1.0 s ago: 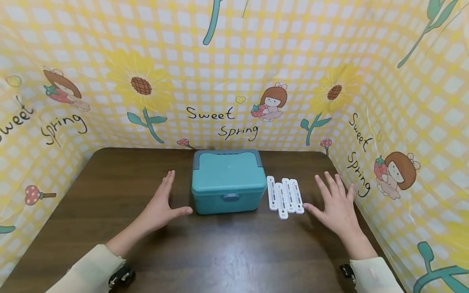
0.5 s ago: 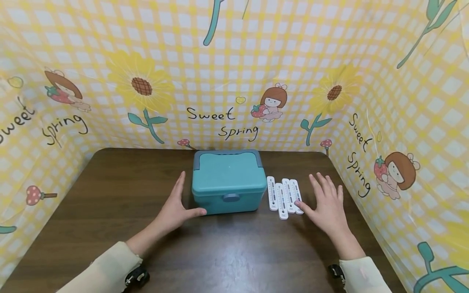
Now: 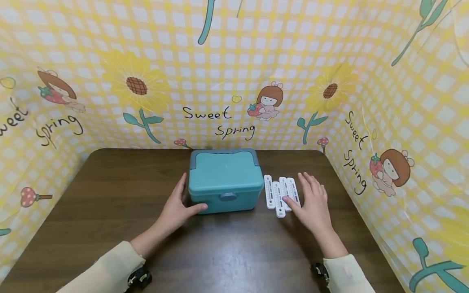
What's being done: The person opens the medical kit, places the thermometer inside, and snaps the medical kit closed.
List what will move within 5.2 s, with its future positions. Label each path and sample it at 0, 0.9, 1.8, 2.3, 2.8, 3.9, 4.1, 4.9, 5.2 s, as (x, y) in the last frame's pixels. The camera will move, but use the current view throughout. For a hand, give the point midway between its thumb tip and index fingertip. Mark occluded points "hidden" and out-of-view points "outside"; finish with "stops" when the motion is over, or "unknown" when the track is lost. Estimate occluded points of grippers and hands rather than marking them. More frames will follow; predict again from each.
right hand: (283, 185) (263, 183) (250, 187) (243, 188) (230, 192) (220, 193) stops

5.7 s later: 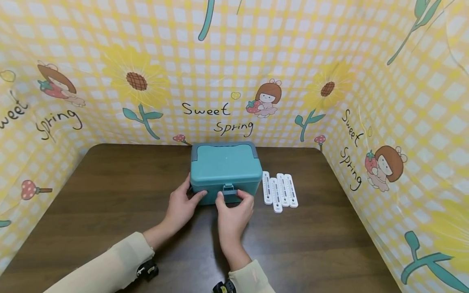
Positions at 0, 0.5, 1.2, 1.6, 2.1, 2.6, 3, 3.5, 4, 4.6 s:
left hand: (192, 179) (192, 179) (192, 179) (191, 180) (189, 179) (188, 175) (189, 175) (189, 174) (188, 174) (187, 170)
right hand: (221, 190) (220, 193) (220, 194) (231, 194) (248, 186) (250, 179) (249, 177) (249, 177) (249, 176) (251, 173)

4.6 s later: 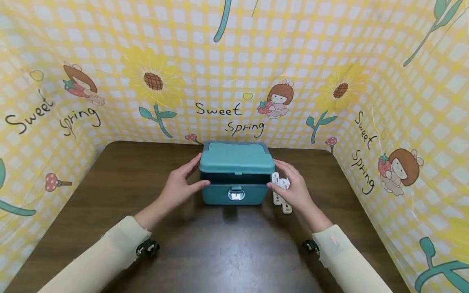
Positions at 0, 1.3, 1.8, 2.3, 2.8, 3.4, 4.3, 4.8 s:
left hand: (199, 167) (199, 146) (199, 144) (200, 143) (200, 146) (200, 147) (198, 152) (198, 152)
right hand: (261, 172) (262, 150) (261, 145) (259, 144) (258, 146) (257, 148) (255, 152) (256, 153)

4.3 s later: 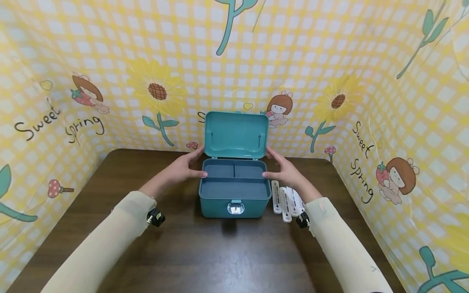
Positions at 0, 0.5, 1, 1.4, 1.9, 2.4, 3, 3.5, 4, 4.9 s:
right hand: (255, 159) (256, 160) (256, 162) (257, 164) (255, 165) (256, 166) (256, 168) (258, 169) (262, 173) (283, 182)

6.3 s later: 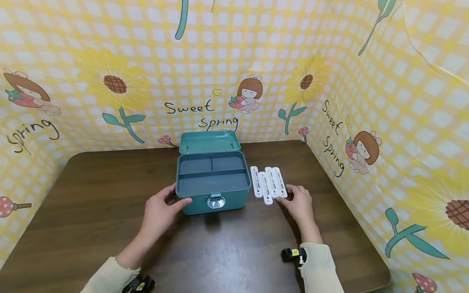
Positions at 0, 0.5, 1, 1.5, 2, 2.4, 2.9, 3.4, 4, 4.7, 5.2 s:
thermometer in white case: (280, 181) (279, 183) (283, 182) (282, 172) (278, 165) (276, 164) (266, 161) (245, 166) (229, 173) (215, 176) (210, 177)
right hand: (274, 191) (274, 195) (282, 193) (286, 185) (284, 177) (284, 174) (279, 168) (259, 168) (242, 170) (229, 176) (223, 177)

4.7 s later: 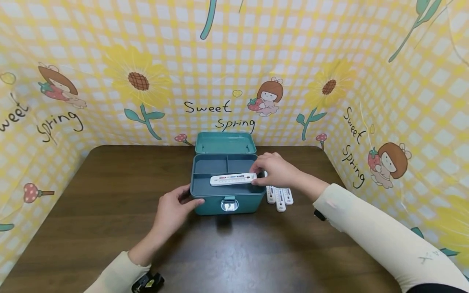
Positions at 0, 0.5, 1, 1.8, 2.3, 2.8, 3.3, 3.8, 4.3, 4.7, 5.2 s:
thermometer in white case: (233, 179) (227, 180) (217, 180) stops
right hand: (244, 179) (238, 179) (228, 180) (228, 181) (229, 181) (230, 181) (234, 177) (248, 171) (266, 169) (276, 174) (286, 185)

